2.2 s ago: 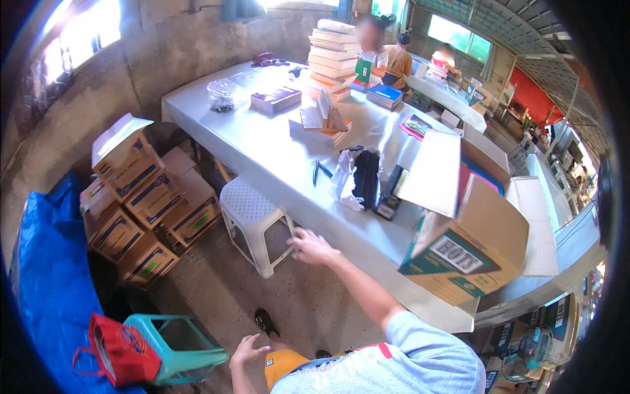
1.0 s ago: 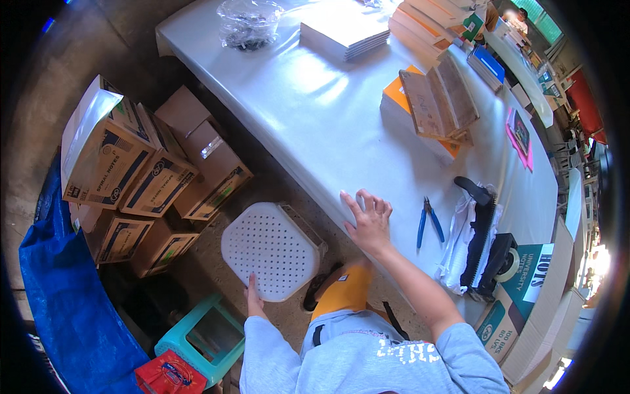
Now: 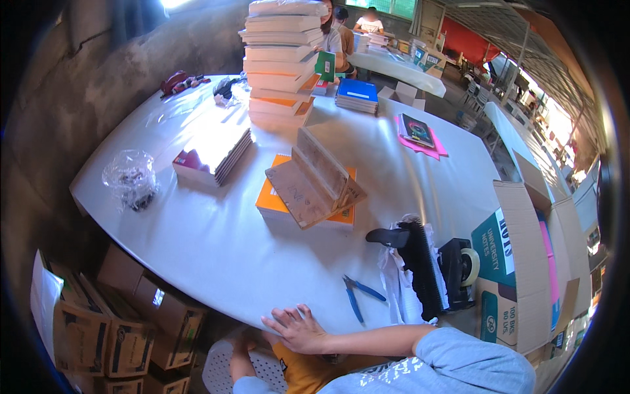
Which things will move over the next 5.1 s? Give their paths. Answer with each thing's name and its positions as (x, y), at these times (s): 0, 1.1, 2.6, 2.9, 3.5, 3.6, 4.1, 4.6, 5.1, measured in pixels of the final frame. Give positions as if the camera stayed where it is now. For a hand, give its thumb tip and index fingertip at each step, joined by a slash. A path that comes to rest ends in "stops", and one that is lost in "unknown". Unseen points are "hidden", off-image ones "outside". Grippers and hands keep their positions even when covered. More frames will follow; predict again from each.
wooden binding stand: (313, 179) (313, 179) (312, 185) (285, 275) (265, 272) stops
orange notebook: (300, 192) (300, 192) (300, 192) (300, 192) (300, 192) (300, 192) (321, 193) (350, 195) (337, 202)
left hand: (258, 338)/(250, 331) (271, 296)/(273, 288) (217, 272)/(221, 255) (202, 235)/(206, 223) (262, 189)/(256, 189) (269, 183)/(264, 184) (285, 182)/(281, 172) (289, 182)/(288, 173) (297, 185)/(297, 173)
right hand: (283, 336)/(264, 318) (289, 344)/(270, 329) (346, 174)/(357, 168) (341, 262)/(354, 252) (378, 202)/(372, 199) (374, 192)/(368, 201) (361, 204)/(361, 210) (389, 205)/(387, 204) (370, 206)/(369, 204)

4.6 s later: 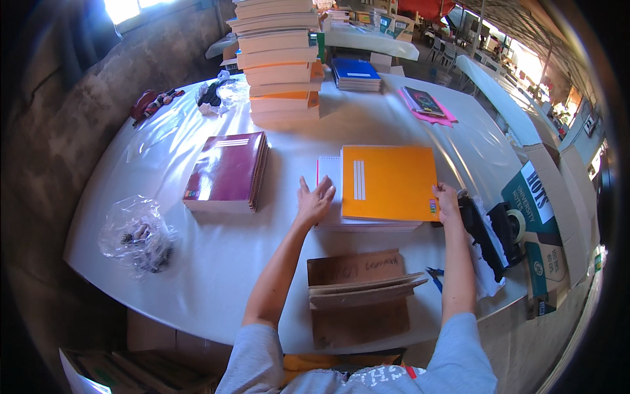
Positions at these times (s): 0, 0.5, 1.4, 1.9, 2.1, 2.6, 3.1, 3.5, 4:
orange notebook: (389, 183) (387, 194) (397, 181) (403, 175) (398, 179) (412, 180) (409, 182) (406, 177) (415, 179)
left hand: (333, 188)/(323, 178) (343, 189)/(336, 175) (319, 150)/(348, 150) (347, 166)/(336, 140) (336, 168)/(322, 142) (353, 162)/(340, 135) (336, 155)/(367, 160) (328, 154)/(360, 156) (367, 177)/(379, 158)
right hand: (431, 185)/(428, 184) (418, 191)/(414, 189) (415, 193)/(407, 184) (422, 195)/(415, 185) (421, 194)/(417, 185) (422, 201)/(422, 186) (416, 202)/(413, 187) (422, 194)/(419, 179) (421, 201)/(416, 186)

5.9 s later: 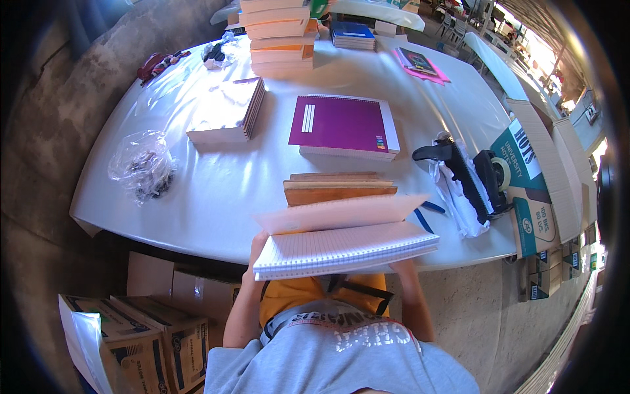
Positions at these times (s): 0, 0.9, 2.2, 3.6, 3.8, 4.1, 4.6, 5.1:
orange notebook: (344, 241) (319, 163) (337, 172) (325, 175) (323, 181) (332, 169) (323, 184) (315, 185)
left hand: (281, 231)/(284, 230) (272, 182)/(270, 180) (277, 198)/(279, 189) (232, 180)/(241, 157) (236, 182)/(246, 167) (385, 201)/(350, 152) (402, 188)/(373, 178) (394, 195)/(370, 187)
right hand: (380, 250)/(390, 233) (383, 145)/(381, 126) (390, 182)/(394, 163) (375, 193)/(403, 160) (368, 205)/(385, 173) (456, 168)/(461, 159) (460, 160)/(459, 161) (455, 178)/(448, 164)

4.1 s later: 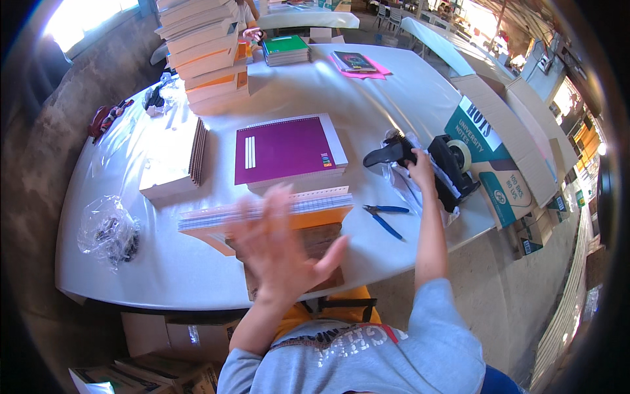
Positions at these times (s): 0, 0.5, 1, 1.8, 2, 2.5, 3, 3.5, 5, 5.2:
orange notebook: (266, 219) (266, 228) (259, 230) (260, 227) (259, 224) (256, 228) (255, 231) (254, 228) (246, 228) (245, 225)
black spiral binding coil: hidden hidden (403, 195) (359, 209) (358, 213) (363, 213) (362, 224) (367, 230) (367, 229) (369, 224)
black rubber pad: (384, 155) (384, 155) (384, 155) (384, 155) (384, 155) (384, 155) (377, 152) (384, 209) (339, 211) (352, 212)
left hand: (330, 233)/(278, 198) (349, 209)/(315, 209) (343, 217)/(314, 218) (345, 214)/(320, 210) (349, 218)/(318, 208) (329, 222)/(298, 219) (333, 234)/(300, 225) (337, 225)/(298, 223) (331, 229)/(283, 201) (331, 224)/(279, 193)
right hand: (408, 163)/(412, 151) (411, 153)/(411, 154) (402, 187)/(391, 174) (362, 199)/(347, 203) (360, 213)/(344, 210) (368, 214)/(344, 201) (392, 161)/(379, 148) (373, 201)/(364, 205) (334, 200)/(327, 195) (332, 195)/(323, 192)

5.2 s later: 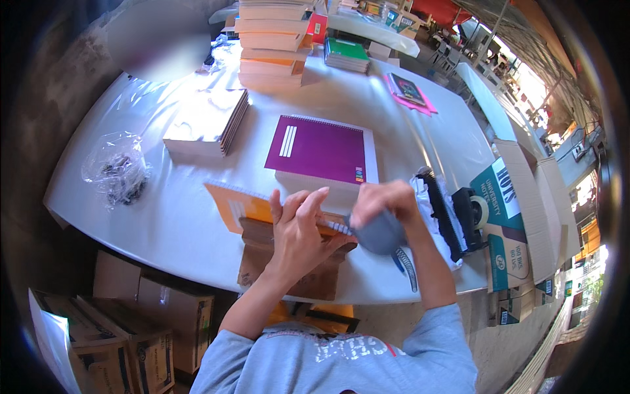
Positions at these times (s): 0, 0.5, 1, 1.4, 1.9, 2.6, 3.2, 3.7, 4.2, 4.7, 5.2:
orange notebook: (278, 212) (298, 212) (301, 217) (295, 221) (293, 217) (298, 209) (310, 181) (350, 220) (331, 220) (283, 247) (123, 231)
black spiral binding coil: (394, 250) (366, 224) (343, 220) (316, 221) (309, 212) (306, 197) (315, 186) (280, 214) (274, 209) (219, 232) (159, 224)
black rubber pad: (379, 233) (340, 194) (318, 176) (284, 189) (260, 172) (340, 157) (353, 169) stops
left hand: (358, 238)/(325, 193) (306, 211)/(266, 181) (305, 223)/(265, 197) (278, 208)/(229, 172) (269, 208)/(224, 184) (228, 182)/(224, 185) (170, 81)/(192, 92) (255, 137)/(278, 136) (244, 145)/(261, 143) (178, 173)/(190, 170) (61, 264)/(62, 243)
right hand: (367, 211)/(362, 206) (348, 183)/(347, 178) (315, 179)/(314, 177) (297, 190)/(285, 183) (273, 178)/(265, 172) (354, 158)/(351, 145) (331, 180)/(303, 166) (403, 222)/(408, 200) (385, 236)/(391, 214) (344, 263)/(336, 246) (164, 225)/(147, 222)

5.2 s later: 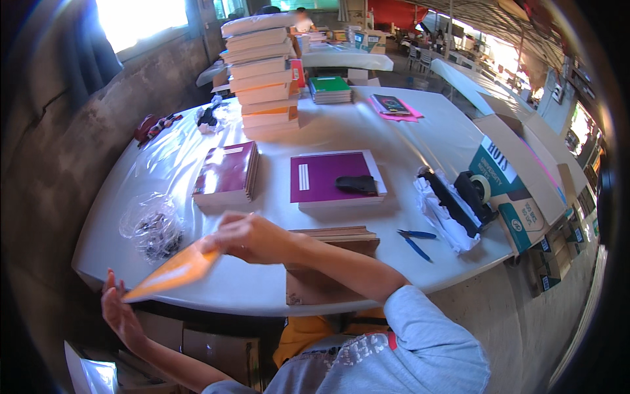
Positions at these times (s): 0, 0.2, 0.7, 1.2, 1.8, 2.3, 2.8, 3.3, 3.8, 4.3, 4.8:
orange notebook: (177, 271) (222, 275) stops
purple notebook: (332, 176) (332, 176) (332, 176) (342, 180) (341, 184) (357, 182) (355, 167) (361, 185) (385, 128) (338, 256) (330, 290)
black spiral binding coil: (205, 267) (193, 270) stops
black rubber pad: (356, 184) (356, 184) (356, 184) (356, 184) (369, 194) (381, 195) (389, 195) (386, 200) (364, 181) stops
left hand: (116, 304)/(115, 287) (178, 308)/(165, 293) (280, 218)/(270, 208) (318, 191)/(296, 182) (317, 186)/(304, 181) (320, 190)/(310, 183) (318, 169)/(331, 168) (306, 186)/(302, 167) (301, 181)/(289, 166) (277, 267)/(272, 252) (296, 293)/(282, 280)
right hand: (220, 253)/(207, 251) (265, 282)/(249, 274) (388, 163)/(391, 161) (374, 177)/(369, 181) (382, 177)/(380, 178) (394, 177)/(396, 173) (394, 176)/(392, 174) (399, 178)/(398, 173) (409, 141)/(411, 137) (406, 248)/(414, 232) (376, 282)/(375, 269)

